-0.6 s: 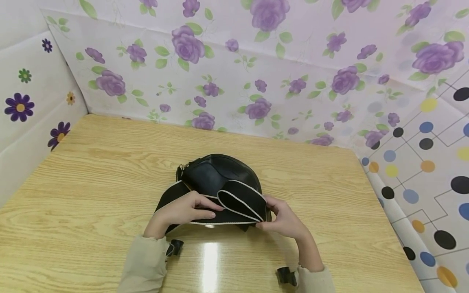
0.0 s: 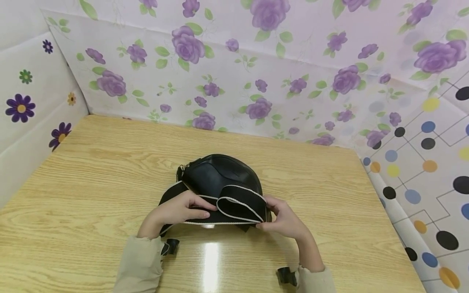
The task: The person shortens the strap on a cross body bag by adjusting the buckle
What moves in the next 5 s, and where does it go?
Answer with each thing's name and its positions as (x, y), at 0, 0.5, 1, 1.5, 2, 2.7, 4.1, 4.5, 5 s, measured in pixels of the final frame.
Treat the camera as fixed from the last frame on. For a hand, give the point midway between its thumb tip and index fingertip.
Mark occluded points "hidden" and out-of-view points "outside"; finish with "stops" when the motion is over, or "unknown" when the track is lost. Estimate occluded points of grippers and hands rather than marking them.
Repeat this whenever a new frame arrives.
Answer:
left hand: (212, 210) (207, 210) (201, 210) (199, 210) (196, 209) (199, 209) (219, 211) (224, 211) (227, 210)

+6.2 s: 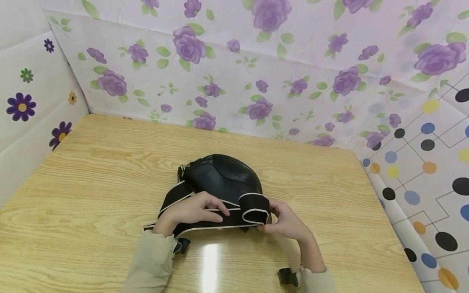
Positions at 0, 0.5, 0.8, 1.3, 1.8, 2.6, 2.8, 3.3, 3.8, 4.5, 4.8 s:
left hand: (224, 215) (217, 215) (214, 215) (206, 215) (202, 216) (193, 217) (190, 217) (186, 217) (182, 216) (187, 217) (194, 222)

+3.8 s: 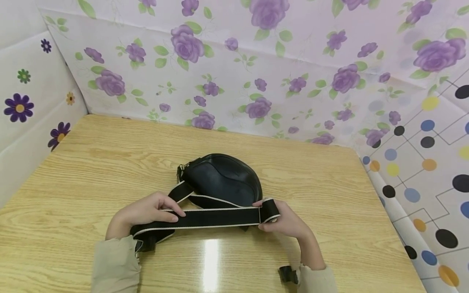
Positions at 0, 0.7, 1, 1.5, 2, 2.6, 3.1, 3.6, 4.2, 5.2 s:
left hand: (181, 215) (187, 216) (193, 222) (204, 222) (211, 228) (228, 223) (233, 222) (233, 220) (227, 220) (220, 218)

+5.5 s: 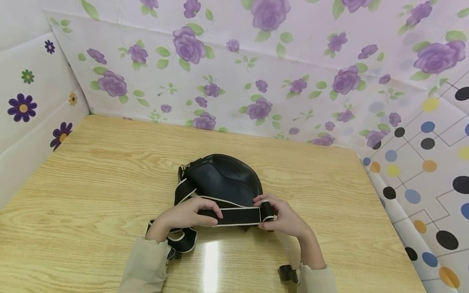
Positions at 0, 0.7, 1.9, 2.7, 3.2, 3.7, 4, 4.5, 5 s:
left hand: (218, 218) (214, 218) (207, 218) (201, 218) (196, 218) (193, 218) (196, 218) (208, 214) (220, 210)

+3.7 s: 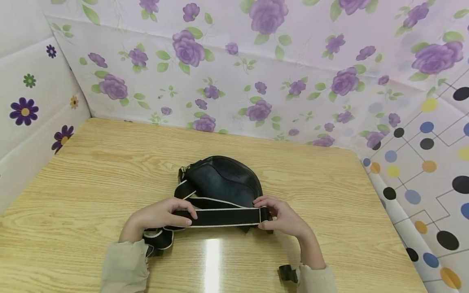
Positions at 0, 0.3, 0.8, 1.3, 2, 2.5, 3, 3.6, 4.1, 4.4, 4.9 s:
left hand: (193, 219) (196, 220) (208, 216) (220, 211) (233, 215) (234, 213) (236, 214) (231, 213) (227, 216) (222, 217) (212, 224)
right hand: (253, 214) (253, 214) (252, 212) (250, 213) (245, 216) (241, 218) (239, 224) (243, 221) (242, 224) (243, 225) (246, 226)

